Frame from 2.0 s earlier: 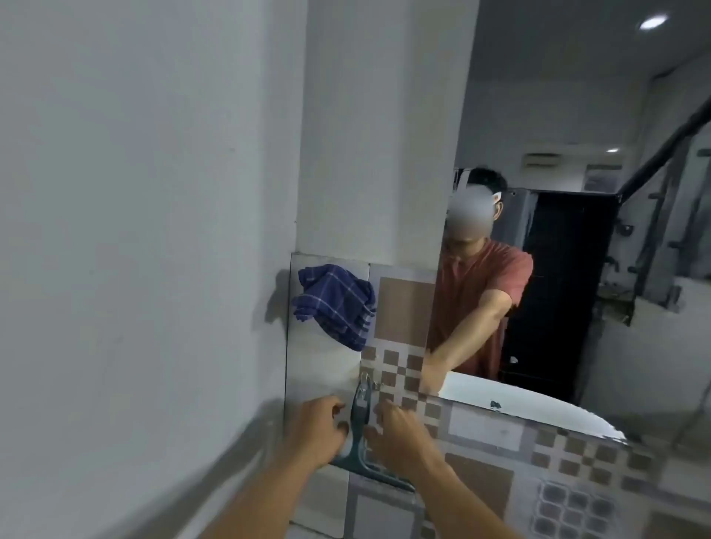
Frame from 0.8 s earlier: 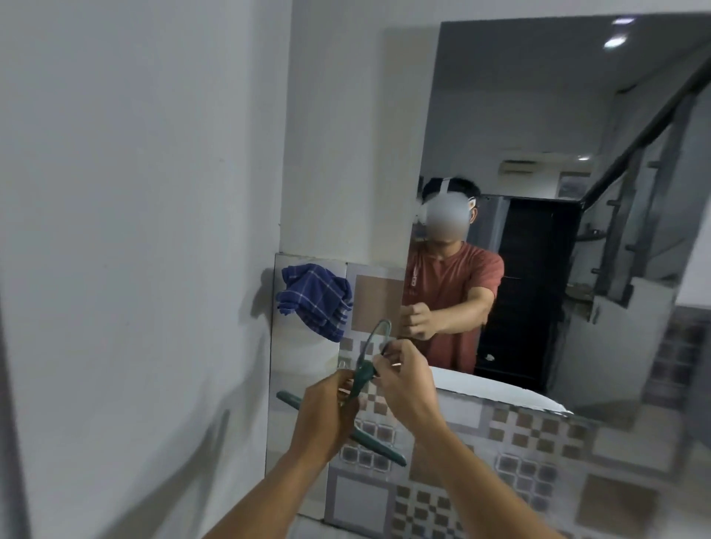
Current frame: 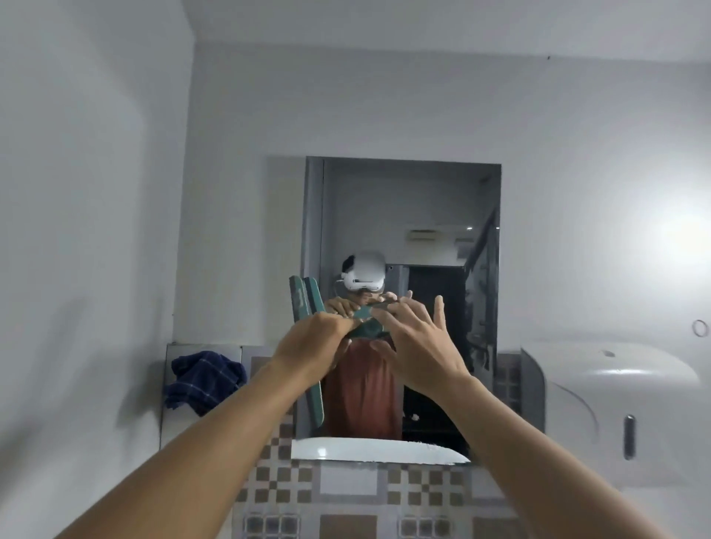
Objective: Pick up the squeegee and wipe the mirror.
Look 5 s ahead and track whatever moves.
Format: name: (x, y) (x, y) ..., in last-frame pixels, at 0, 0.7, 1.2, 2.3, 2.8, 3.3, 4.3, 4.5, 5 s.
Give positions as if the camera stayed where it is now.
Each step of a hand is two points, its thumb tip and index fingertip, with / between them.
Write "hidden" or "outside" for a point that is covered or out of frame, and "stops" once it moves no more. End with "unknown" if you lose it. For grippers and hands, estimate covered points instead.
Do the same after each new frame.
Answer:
teal squeegee: (331, 333) (335, 220) (335, 215) (444, 208) (469, 212) (459, 240) (367, 279) (350, 286) (389, 294)
left hand: (347, 330)/(356, 327) (345, 363)/(349, 313) (340, 360)/(352, 313) (338, 370)/(348, 316) (340, 372)/(349, 318) (338, 371)/(343, 315) (328, 401)/(328, 351) stops
right hand: (373, 342)/(375, 310) (366, 223)/(346, 202) (366, 215)/(343, 194) (478, 230)/(462, 201) (487, 238)/(487, 210) (453, 283)/(468, 252) (342, 311)/(372, 286) (347, 325)/(360, 291) (425, 318)/(404, 286)

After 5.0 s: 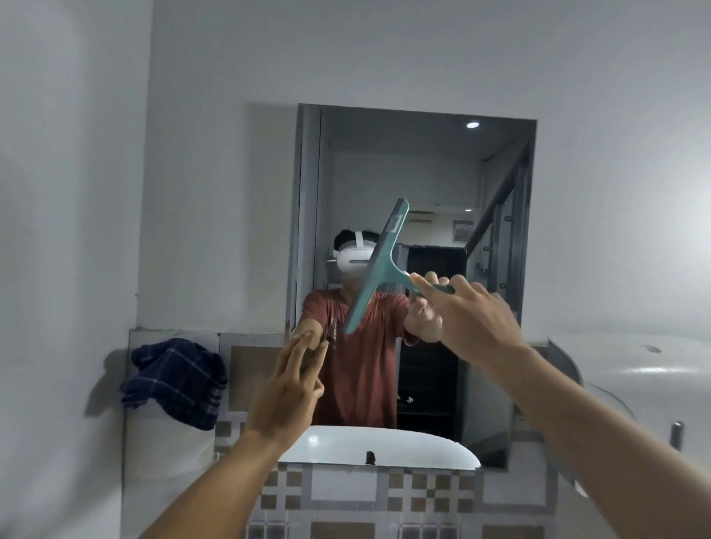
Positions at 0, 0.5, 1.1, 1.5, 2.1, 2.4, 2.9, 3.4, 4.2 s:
teal squeegee: (398, 276) (461, 280) (484, 326) (398, 348) (352, 362) (378, 375) (470, 378) (471, 421) (432, 465)
left hand: (316, 398)/(321, 345) (327, 382)/(323, 341) (343, 277)/(346, 235) (320, 254)/(334, 224) (317, 250)/(336, 223) (329, 282)/(339, 252) (333, 331)/(340, 284) (326, 323)/(338, 283) (324, 323)/(334, 279)
right hand: (442, 305)/(416, 265) (503, 322)/(483, 275) (469, 373)/(494, 332) (358, 379)/(404, 351) (345, 416)/(364, 367) (423, 409)/(391, 366) (514, 432)/(492, 377) (481, 483)/(490, 428) (391, 499)/(436, 466)

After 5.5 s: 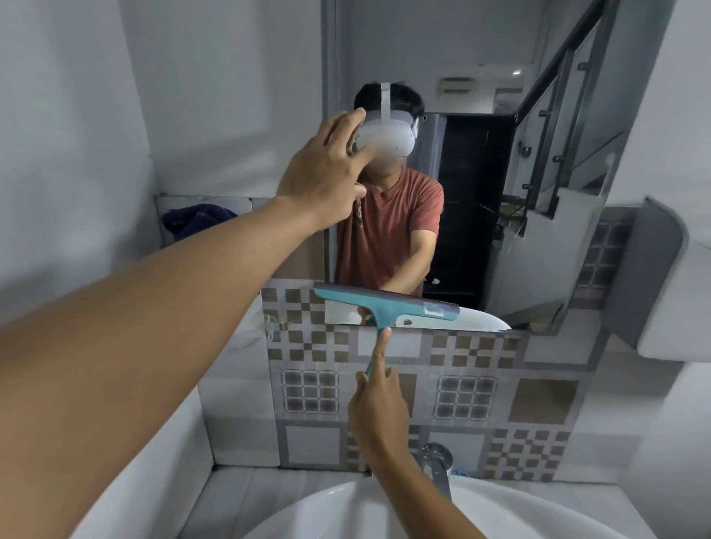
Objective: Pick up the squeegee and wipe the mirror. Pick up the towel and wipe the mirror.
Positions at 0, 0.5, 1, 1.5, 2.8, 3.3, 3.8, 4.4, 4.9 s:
teal squeegee: (384, 321) (388, 366) (426, 409) (472, 374) (275, 411) (261, 373) (262, 377) (250, 378) (250, 378)
blue plaid towel: (198, 220) (198, 220) (198, 220) (198, 220) (198, 220) (198, 220) (198, 220) (198, 235) (206, 244)
left hand: (357, 186)/(374, 134) (354, 186)/(375, 134) (391, 263)/(403, 221) (467, 374)/(484, 355) (280, 359)/(280, 298) (265, 342)/(262, 298) (258, 364)/(262, 324) (200, 236)/(201, 228) (203, 214)/(200, 199)
right hand: (361, 375)/(392, 328) (384, 428)/(399, 370) (426, 437)/(424, 430) (524, 381)/(516, 342) (305, 343)/(288, 286) (284, 334)/(268, 293) (283, 355)/(276, 314) (239, 236)/(240, 208) (229, 225)/(234, 228)

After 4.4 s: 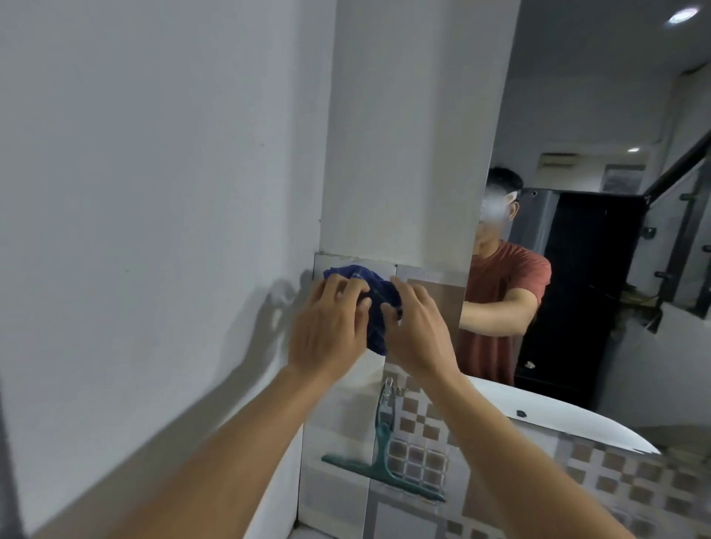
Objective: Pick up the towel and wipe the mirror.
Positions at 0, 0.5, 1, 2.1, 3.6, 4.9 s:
blue plaid towel: (372, 300) (370, 307) (394, 310) (620, 163) (554, 58) outside
left hand: (362, 298)/(362, 290) (360, 276)/(357, 263) (380, 291)/(383, 271) (623, 115)/(620, 96) (550, 313)/(518, 230) (555, 228)/(554, 157)
right hand: (390, 301)/(391, 275) (379, 288)/(383, 292) (408, 263)/(407, 260) (669, 142)/(658, 118) (499, 71)/(516, 15) outside

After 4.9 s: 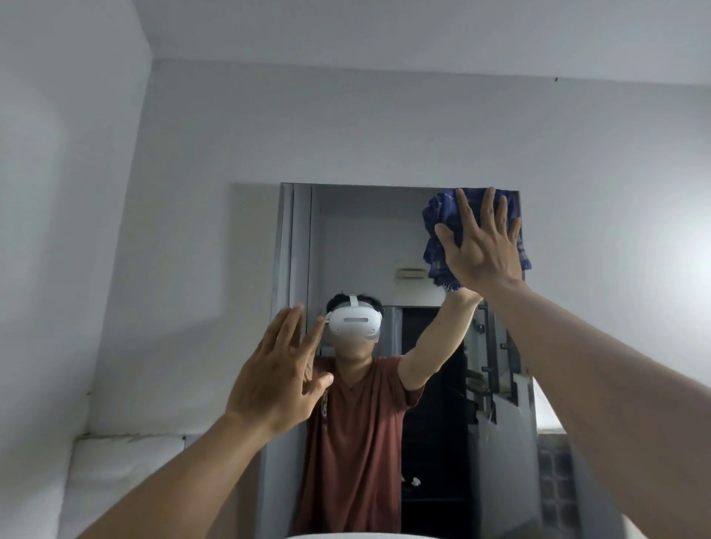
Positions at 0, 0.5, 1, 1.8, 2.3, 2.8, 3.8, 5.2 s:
blue plaid towel: (474, 237) (429, 271) (328, 284) (427, 337) (487, 360) (415, 385) (390, 421) (409, 466)
left hand: (330, 378)/(318, 316) (327, 425)/(321, 370) (317, 457)/(307, 398) (316, 454)/(306, 403) (312, 466)/(310, 402) (297, 524)/(306, 463) (306, 481)/(302, 452) (317, 382)/(323, 328)
right hand: (443, 224)/(464, 192) (395, 264)/(419, 231) (288, 293)/(295, 257) (396, 337)/(400, 300) (456, 348)/(474, 314) (377, 380)/(393, 342) (359, 436)/(352, 397) (375, 473)/(386, 428)

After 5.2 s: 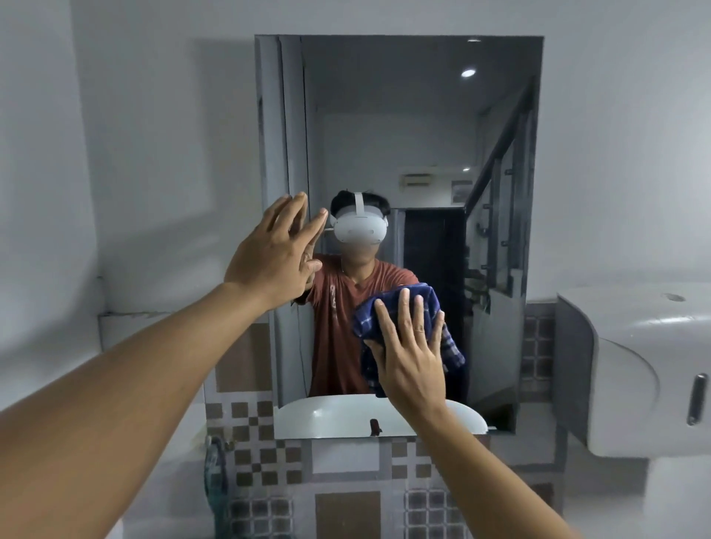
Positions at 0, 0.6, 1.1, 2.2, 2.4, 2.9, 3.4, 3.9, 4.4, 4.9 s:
blue plaid towel: (404, 331) (328, 381) (453, 357) (424, 414) (373, 412) (297, 426) (281, 492) (203, 452) (151, 377) (151, 359)
left hand: (316, 262)/(318, 208) (316, 271)/(316, 228) (320, 317)/(317, 270) (310, 303)/(311, 259) (309, 303)/(310, 259) (306, 307)/(309, 260) (243, 359)/(270, 332) (194, 401)/(190, 410) (128, 332)/(133, 322) (119, 323)/(114, 306)
right hand: (373, 337)/(383, 302) (312, 403)/(293, 370) (425, 367)/(434, 326) (388, 436)/(402, 387) (338, 438)/(339, 396) (285, 461)/(261, 430) (280, 444)/(285, 445) (267, 400)/(224, 375) (196, 339)/(171, 318) (176, 327)/(168, 322)

